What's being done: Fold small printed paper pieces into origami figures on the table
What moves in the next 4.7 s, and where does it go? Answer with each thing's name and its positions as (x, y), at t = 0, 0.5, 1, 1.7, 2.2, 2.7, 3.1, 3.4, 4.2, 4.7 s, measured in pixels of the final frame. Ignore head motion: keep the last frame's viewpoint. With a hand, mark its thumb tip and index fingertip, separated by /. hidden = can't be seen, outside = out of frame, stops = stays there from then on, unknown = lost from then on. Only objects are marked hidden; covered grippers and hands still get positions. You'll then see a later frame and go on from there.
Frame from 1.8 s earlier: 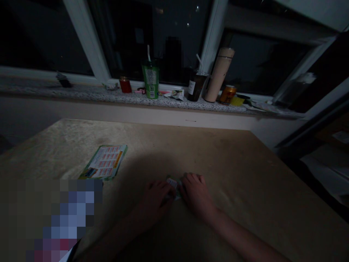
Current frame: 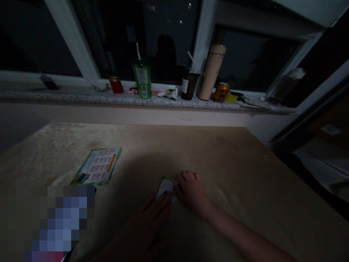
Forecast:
small folded green and white printed paper: (170, 190) (170, 190) (170, 189) (172, 189) (172, 189) (173, 189) (173, 189) (173, 189) (168, 196) (166, 203)
left hand: (164, 242)/(175, 205) (164, 242)/(176, 202) (167, 244)/(176, 201) (169, 244)/(176, 202) (169, 243)/(177, 203) (168, 244)/(177, 204) (169, 244)/(177, 204) (166, 241)/(177, 204) (163, 213)/(171, 206) (150, 215)/(168, 210)
right hand: (176, 186)/(177, 184) (176, 185)/(178, 184) (178, 199)/(173, 191) (183, 227)/(173, 198) (184, 221)/(177, 197) (188, 210)/(181, 195) (189, 202)/(184, 193) (188, 202)/(184, 192) (182, 212)/(175, 211) (188, 214)/(179, 213)

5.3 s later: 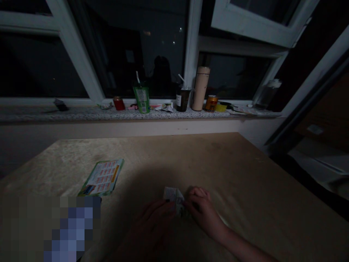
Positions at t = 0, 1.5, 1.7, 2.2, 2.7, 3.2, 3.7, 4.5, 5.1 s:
small folded green and white printed paper: (175, 201) (173, 207) (174, 208) (175, 207) (173, 205) (170, 200) (170, 200) (172, 200) (174, 202)
left hand: (160, 223)/(176, 211) (171, 237)/(176, 206) (169, 235)/(176, 212) (165, 231)/(175, 214) (164, 224)/(169, 200) (168, 242)/(175, 206) (171, 244)/(175, 208) (172, 246)/(175, 210) (174, 256)/(179, 209)
right hand: (183, 201)/(188, 210) (184, 217)/(176, 211) (182, 218)/(179, 217) (182, 220)/(182, 220) (177, 212)/(182, 213) (177, 201)/(177, 203) (176, 203)/(176, 202) (175, 201)/(176, 201) (185, 204)/(179, 200)

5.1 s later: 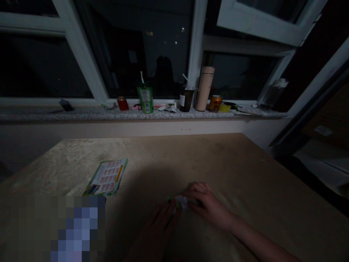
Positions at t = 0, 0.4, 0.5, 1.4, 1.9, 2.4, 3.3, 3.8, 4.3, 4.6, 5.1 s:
left hand: (179, 258)/(183, 211) (177, 258)/(182, 213) (177, 259)/(182, 212) (178, 256)/(182, 211) (178, 252)/(184, 206) (181, 253)/(185, 206) (183, 257)/(185, 208) (181, 259)/(182, 212) outside/(180, 213) outside/(175, 212) (178, 252)/(173, 213)
right hand: (189, 205)/(183, 201) (194, 217)/(187, 213) (194, 219)/(187, 213) (194, 219)/(183, 204) (195, 218)/(185, 212) (199, 224)/(188, 217) (194, 230)/(185, 215) (190, 222)/(184, 217) (192, 226)/(182, 210) (192, 225)/(182, 214) (192, 222)/(182, 213)

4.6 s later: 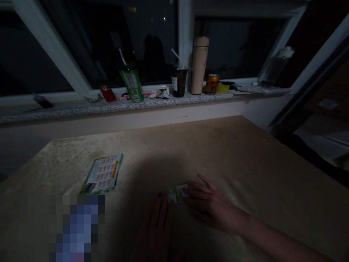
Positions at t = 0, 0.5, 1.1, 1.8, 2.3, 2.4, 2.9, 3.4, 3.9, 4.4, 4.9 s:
small folded green and white printed paper: (178, 193) (178, 193) (183, 209) (185, 210) (182, 209) (181, 208) (182, 207) (178, 204) (177, 197) stops
left hand: (186, 248)/(175, 202) (181, 238)/(174, 203) (170, 215)/(184, 198) (173, 215)/(186, 205) (168, 210)/(179, 209) (168, 210)/(179, 207) (173, 216)/(177, 209) (170, 222)/(180, 212) (179, 251)/(186, 209) (177, 251)/(187, 211) (177, 251)/(184, 207)
right hand: (194, 212)/(182, 202) (193, 210)/(182, 202) (191, 215)/(180, 207) (191, 215)/(185, 210) (195, 222)/(182, 211) (194, 220)/(183, 211) (196, 224)/(188, 218) (190, 218)/(189, 215) (183, 195)/(188, 194) (183, 193)/(188, 191) (183, 194)/(187, 191)

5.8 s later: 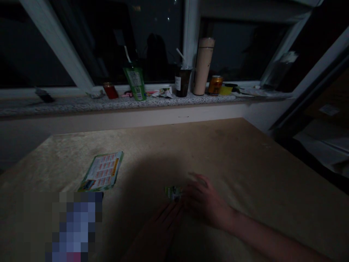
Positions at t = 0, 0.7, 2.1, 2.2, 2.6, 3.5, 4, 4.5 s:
small folded green and white printed paper: (176, 194) (179, 194) (180, 194) (179, 194) (179, 194) (178, 189) (177, 199) (178, 202)
left hand: (179, 254)/(188, 211) (177, 245)/(188, 210) (177, 242)/(188, 209) (178, 244)/(188, 210) (175, 243)/(189, 209) (176, 232)/(179, 200) (172, 219)/(178, 198) (172, 219)/(177, 198)
right hand: (185, 205)/(180, 201) (190, 222)/(182, 207) (196, 213)/(189, 195) (196, 212)/(189, 194) (198, 207)/(191, 191) (195, 223)/(185, 211) (195, 222)/(179, 207) (193, 211)/(185, 208)

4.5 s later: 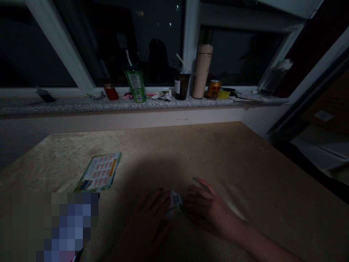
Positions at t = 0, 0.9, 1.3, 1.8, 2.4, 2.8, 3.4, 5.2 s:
small folded green and white printed paper: (174, 204) (173, 206) (173, 206) (173, 206) (175, 205) (176, 205) (171, 211) (169, 208)
left hand: (168, 221)/(174, 200) (167, 216)/(174, 203) (166, 215)/(173, 203) (169, 218)/(175, 205) (167, 215)/(171, 210) (169, 206)/(172, 205) (164, 202)/(171, 201) unknown
right hand: (189, 214)/(181, 210) (186, 218)/(179, 214) (187, 217)/(180, 213) (187, 216)/(178, 213) (187, 216)/(182, 214) (188, 209)/(184, 211) (172, 206)/(173, 201) (174, 203)/(175, 202)

